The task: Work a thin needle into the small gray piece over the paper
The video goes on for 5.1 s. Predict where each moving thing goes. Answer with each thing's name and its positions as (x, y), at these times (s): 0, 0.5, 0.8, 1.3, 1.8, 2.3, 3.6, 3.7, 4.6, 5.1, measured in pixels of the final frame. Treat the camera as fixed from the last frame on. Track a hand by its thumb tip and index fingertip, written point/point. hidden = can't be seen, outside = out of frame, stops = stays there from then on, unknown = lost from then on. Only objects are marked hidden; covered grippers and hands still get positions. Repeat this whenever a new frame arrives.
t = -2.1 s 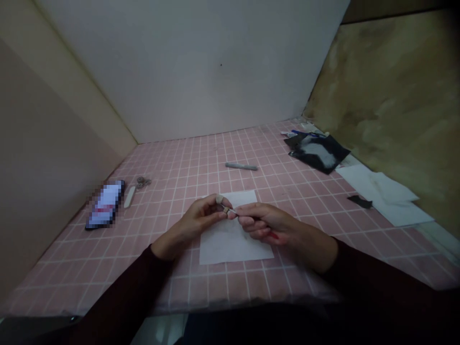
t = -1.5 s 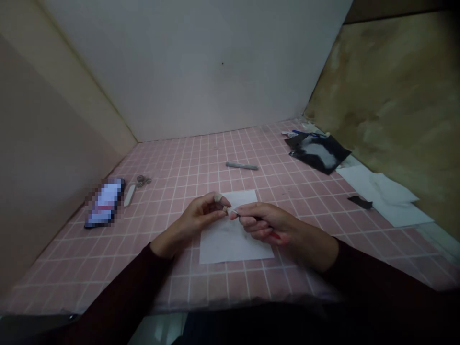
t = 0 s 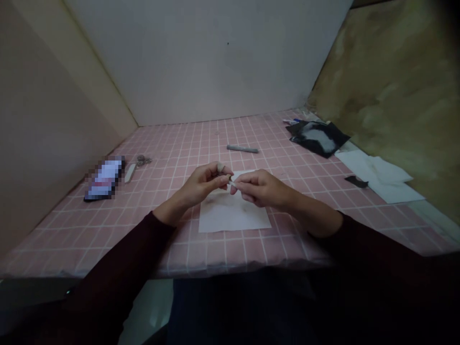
thin needle tool with red handle: (237, 187) (245, 186) (236, 187) (234, 186) (242, 189) (233, 186) (247, 188) (238, 187) (243, 188) (233, 189)

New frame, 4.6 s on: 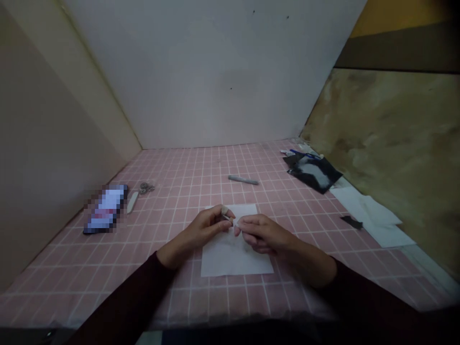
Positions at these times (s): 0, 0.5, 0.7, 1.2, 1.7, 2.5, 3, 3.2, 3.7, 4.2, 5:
thin needle tool with red handle: (246, 232) (236, 231) (246, 231) (236, 230) (235, 230) (247, 231) (235, 228) (244, 234) (245, 231) (241, 230) (244, 232)

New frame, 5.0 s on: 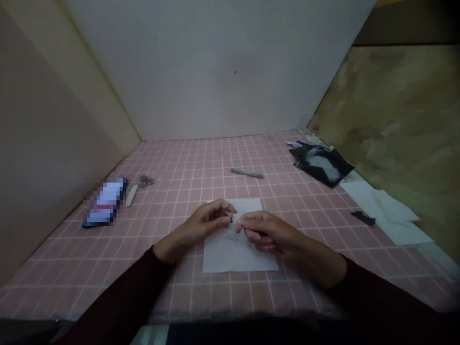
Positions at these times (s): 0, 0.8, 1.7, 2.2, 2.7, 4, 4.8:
thin needle tool with red handle: (249, 228) (239, 225) (252, 226) (243, 225) stops

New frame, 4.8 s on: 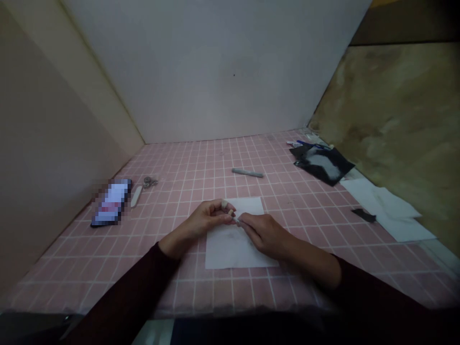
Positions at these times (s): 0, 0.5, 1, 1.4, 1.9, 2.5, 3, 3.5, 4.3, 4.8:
thin needle tool with red handle: (241, 222) (251, 223) (242, 221) (240, 221) (247, 222) (250, 223) (251, 221) (239, 220) (251, 221) (238, 221)
right hand: (243, 226)/(244, 233) (242, 217)/(242, 223) (240, 220)/(240, 230) (240, 222)/(240, 231) (242, 217)/(241, 227) (242, 216)/(240, 225) (242, 216)/(240, 225) (241, 223)/(241, 230) (241, 217)/(241, 226) (240, 224)/(241, 231)

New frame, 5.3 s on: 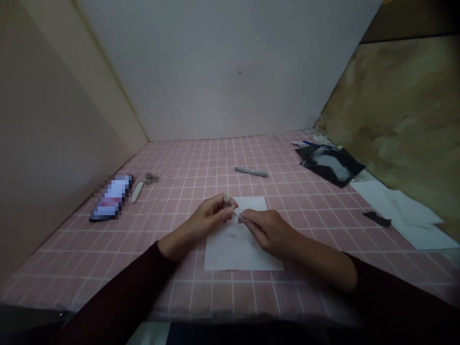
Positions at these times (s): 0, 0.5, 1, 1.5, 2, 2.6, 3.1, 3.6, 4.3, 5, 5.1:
thin needle tool with red handle: (241, 218) (246, 219) (254, 220) (245, 218) (240, 216) (240, 218) (245, 219) (255, 219) (254, 220) (252, 222) (244, 219)
right hand: (242, 224)/(242, 231) (243, 217)/(242, 228) (246, 213)/(244, 222) (244, 218)/(243, 227) (243, 224)/(242, 231) (243, 224)/(242, 231) (243, 217)/(241, 227) (246, 213)/(244, 221) (245, 214)/(244, 222) (245, 215)/(243, 224) (242, 219)/(242, 228)

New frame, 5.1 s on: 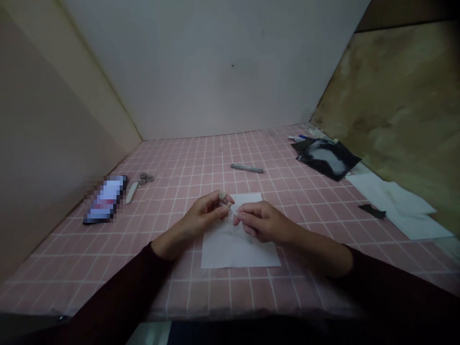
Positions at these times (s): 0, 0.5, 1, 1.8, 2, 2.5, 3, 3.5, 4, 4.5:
thin needle tool with red handle: (239, 217) (249, 218) (251, 215) (238, 214) (238, 215) (243, 219) (250, 218) (238, 215) stops
right hand: (238, 216)/(238, 226) (241, 211)/(239, 221) (241, 211)/(240, 221) (247, 220)/(243, 226) (245, 220)/(243, 227) (240, 215)/(239, 226) (241, 211)/(241, 223) (242, 219)/(239, 226) (241, 221)/(239, 228) (240, 215)/(237, 225)

